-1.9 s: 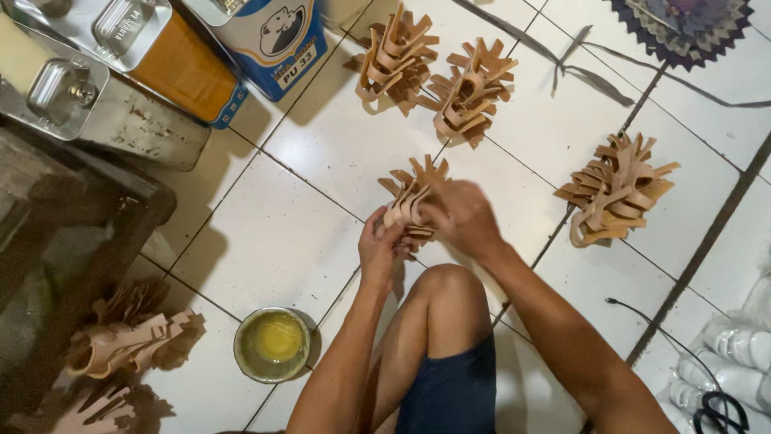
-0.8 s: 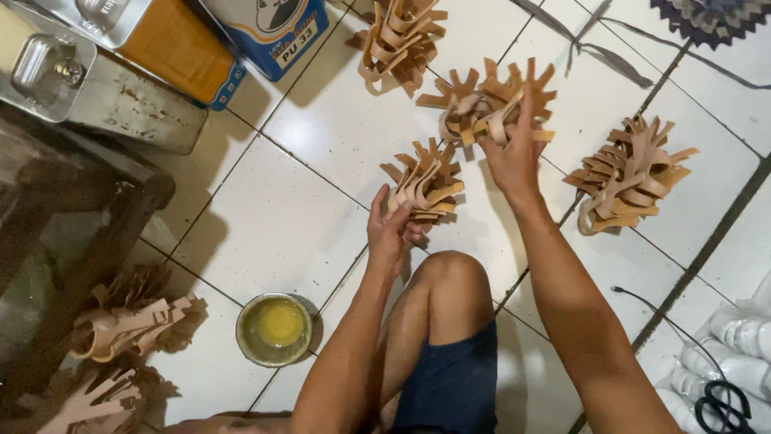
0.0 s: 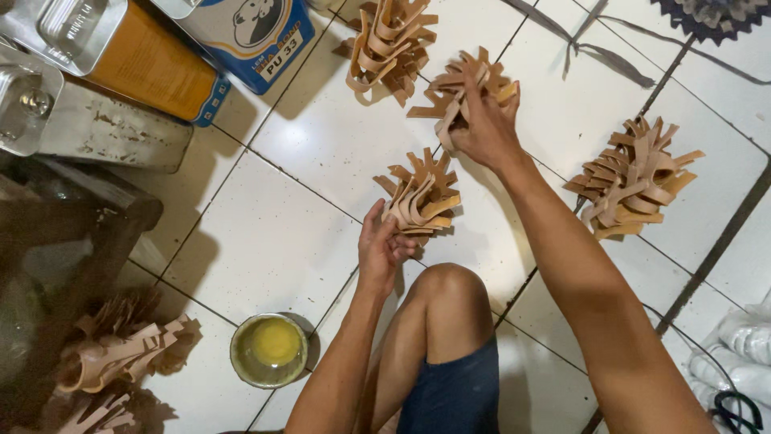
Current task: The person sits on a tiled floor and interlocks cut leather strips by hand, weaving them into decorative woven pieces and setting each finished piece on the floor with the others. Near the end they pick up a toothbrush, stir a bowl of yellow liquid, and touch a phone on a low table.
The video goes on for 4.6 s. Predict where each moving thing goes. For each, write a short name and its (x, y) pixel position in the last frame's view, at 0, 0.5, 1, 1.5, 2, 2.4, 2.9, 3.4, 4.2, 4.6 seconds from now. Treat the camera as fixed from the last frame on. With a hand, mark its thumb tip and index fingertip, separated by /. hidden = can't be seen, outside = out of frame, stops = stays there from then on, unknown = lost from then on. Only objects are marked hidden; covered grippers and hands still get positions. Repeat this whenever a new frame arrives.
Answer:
bundle of tan leather cutouts: (466, 96) (468, 94) (535, 110) (572, 231) (534, 276) (526, 289) (518, 284) (531, 288) (534, 281) (421, 244)
left hand: (389, 217)/(383, 201) (389, 217)/(385, 203) (387, 218)/(368, 200) (520, 263)/(516, 241) (453, 290)/(477, 291) (500, 311)/(492, 295) (491, 309)/(492, 305) (500, 317)/(509, 320) (520, 313)/(540, 306) (430, 284)/(398, 226)
right hand: (456, 130)/(475, 59) (455, 145)/(466, 75) (509, 139)/(566, 66) (536, 267)/(625, 226) (553, 319)/(617, 252) (506, 324)/(544, 305) (518, 319)/(600, 271) (517, 331)/(625, 279) (535, 320)/(624, 264) (440, 290)/(466, 233)

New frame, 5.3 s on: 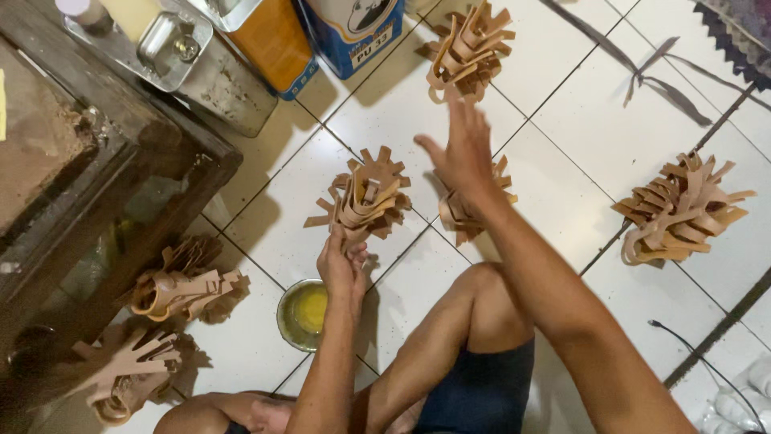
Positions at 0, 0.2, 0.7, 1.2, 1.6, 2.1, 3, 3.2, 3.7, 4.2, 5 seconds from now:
bundle of tan leather cutouts: (464, 211) (464, 211) (464, 211) (464, 211) (464, 211) (464, 211) (464, 211) (464, 211) (464, 211) (464, 211) (481, 193)
bundle of tan leather cutouts: (467, 51) (466, 47) (531, 113) (584, 272) (586, 296) (561, 296) (554, 280) (572, 277) (569, 198) (478, 82) (476, 85)
left hand: (336, 230)/(346, 230) (338, 249)/(320, 244) (488, 244)/(484, 203) (544, 308)/(544, 287) (527, 324)/(537, 321) (553, 325)/(543, 301) (534, 306)/(553, 303) (547, 307)/(567, 293) (571, 232)/(577, 198) (442, 227)/(446, 216) (480, 218)/(479, 213)
right hand: (414, 146)/(449, 89) (423, 99)/(473, 12) (505, 168)/(588, 121) (575, 315)/(663, 291) (570, 335)/(688, 339) (548, 337)/(661, 336) (544, 313)/(637, 261) (563, 313)/(642, 254) (547, 238)/(643, 182) (470, 115)/(477, 50) (506, 213)/(514, 203)

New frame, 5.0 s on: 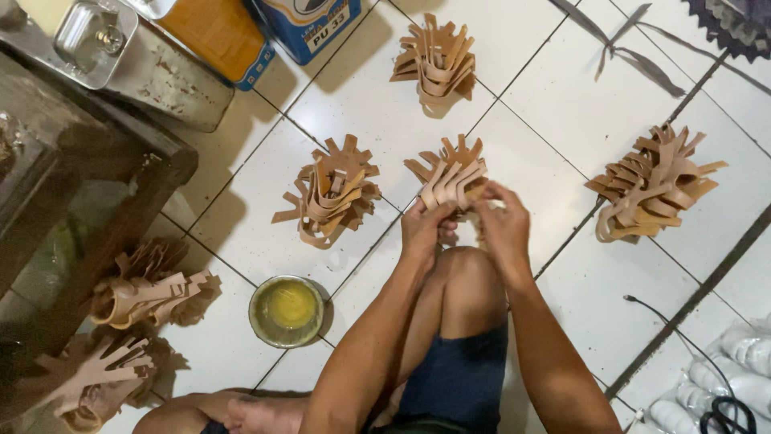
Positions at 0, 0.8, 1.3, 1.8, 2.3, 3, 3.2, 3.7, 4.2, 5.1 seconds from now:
bundle of tan leather cutouts: (449, 178) (474, 207) (474, 215) (549, 110) (454, 13) (490, 44) stops
bundle of tan leather cutouts: (331, 192) (331, 192) (331, 192) (331, 192) (331, 192) (331, 192) (331, 192) (330, 184) (389, 211) (398, 225)
bundle of tan leather cutouts: (436, 64) (436, 64) (436, 64) (436, 64) (436, 64) (446, 86) (448, 81) stops
left hand: (452, 204)/(451, 198) (443, 228)/(467, 232) (447, 235)/(464, 248) (449, 214)/(449, 183) (431, 215)/(439, 204) (420, 137)/(407, 128) (406, 211)/(408, 198) (316, 205)/(325, 207) (370, 248)/(385, 232) (380, 253)/(391, 239)
right hand: (476, 197)/(485, 186) (481, 231)/(474, 231) (461, 246)/(459, 248) (518, 140)/(520, 132) (454, 62)/(458, 51) (474, 67)/(476, 81) (497, 49)/(496, 57) (329, 213)/(333, 214) (410, 244)/(406, 232) (411, 264)/(404, 253)

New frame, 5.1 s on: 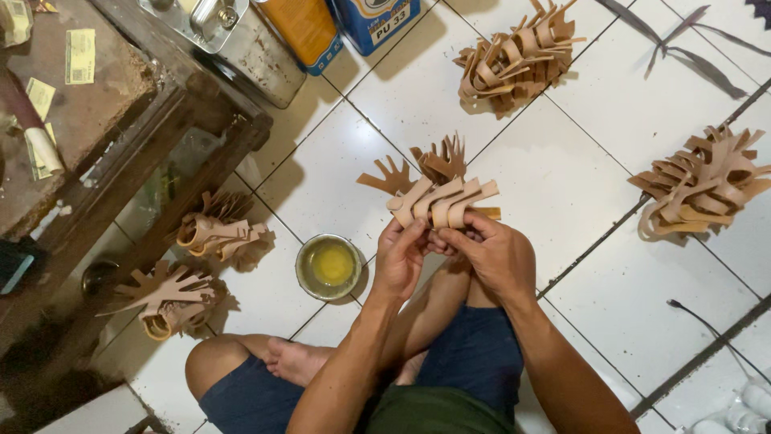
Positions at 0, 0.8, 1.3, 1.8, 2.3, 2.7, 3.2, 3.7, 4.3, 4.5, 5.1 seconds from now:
bundle of tan leather cutouts: (436, 193) (435, 178) (421, 183) stops
large bundle of tan leather cutouts: (696, 184) (696, 184) (704, 181) (681, 212) (625, 243) (602, 243) (623, 227) (623, 227) (623, 227) (623, 227) (612, 228)
small bundle of tan leather cutouts: hidden hidden hidden hidden hidden (688, 269) (706, 266) (599, 272) (514, 268) (495, 253) (509, 270)
left hand: (418, 222)/(428, 212) (398, 202)/(416, 201) (384, 237)/(378, 225) (584, 273)/(586, 254) (613, 283)/(578, 220) (591, 277)/(575, 225) (626, 323)/(635, 282) (567, 295)/(541, 248) (499, 302)/(482, 259) (478, 288)/(465, 247) (471, 303)/(472, 255)
right hand: (445, 232)/(439, 223) (438, 205)/(434, 203) (706, 179)/(728, 161) (708, 219)/(715, 201) (619, 276)/(701, 257) (679, 289)/(759, 286) (661, 297)/outside (559, 301)/(603, 286) (510, 315)/(533, 304) (523, 309)/(540, 293) (566, 259)/(606, 228)

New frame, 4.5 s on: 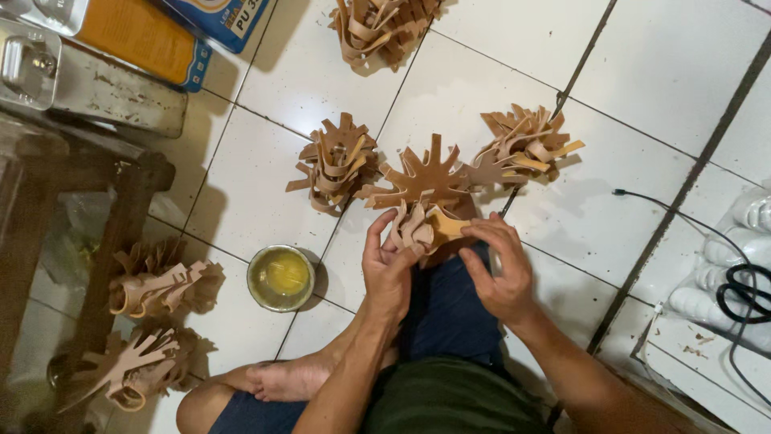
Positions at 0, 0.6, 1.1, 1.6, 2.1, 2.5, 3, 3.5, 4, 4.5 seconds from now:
small bundle of tan leather cutouts: (422, 207) (438, 220) (407, 230) (353, 227) (393, 209) (396, 233) (394, 228) (419, 222) (422, 220) (428, 211)
single tan leather cutout: hidden hidden hidden (544, 119) (519, 208) (477, 221) (465, 199) hidden hidden hidden
left hand: (418, 247)/(396, 211) (410, 266)/(401, 217) (368, 251)/(378, 217) (323, 277)/(327, 246) (381, 249)/(367, 213) (410, 269)/(374, 226) (408, 271)/(379, 225) (403, 261)/(383, 216) (402, 263)/(369, 213) (418, 258)/(382, 197)
right hand: (464, 252)/(471, 231) (500, 187)/(525, 144) (517, 186)/(516, 145) (515, 146)/(513, 134) (520, 219)/(520, 215) (460, 253)/(462, 233) (444, 245)/(446, 238) (420, 255)/(424, 262) (429, 251)/(428, 242) (422, 253)/(417, 252)

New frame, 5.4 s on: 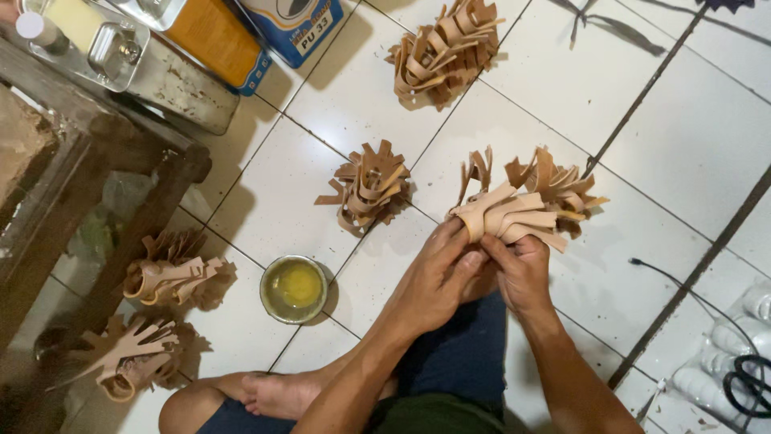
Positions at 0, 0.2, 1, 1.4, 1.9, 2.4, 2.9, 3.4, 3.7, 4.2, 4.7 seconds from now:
small bundle of tan leather cutouts: (506, 213) (501, 196) (449, 155) (464, 169) (478, 188) (475, 209) (353, 164) (473, 164) (523, 179) (536, 210) (592, 75)
left hand: (475, 259)/(477, 227) (478, 230)/(482, 203) (444, 200)/(436, 172) (428, 196)/(440, 186) (438, 213)/(454, 209) (465, 232)/(463, 225) (365, 204)/(362, 189) (470, 203)/(471, 189) (477, 213)/(504, 204) (501, 235)/(518, 237) (448, 195)/(456, 195)
right hand: (487, 236)/(485, 223) (498, 221)/(489, 208) (501, 187)/(488, 180) (465, 198)/(446, 198) (470, 219)/(457, 232) (472, 248)/(461, 252) (487, 171)/(486, 165) (499, 211)/(499, 197) (498, 217)/(505, 207) (502, 243)/(497, 235) (528, 113)/(533, 115)

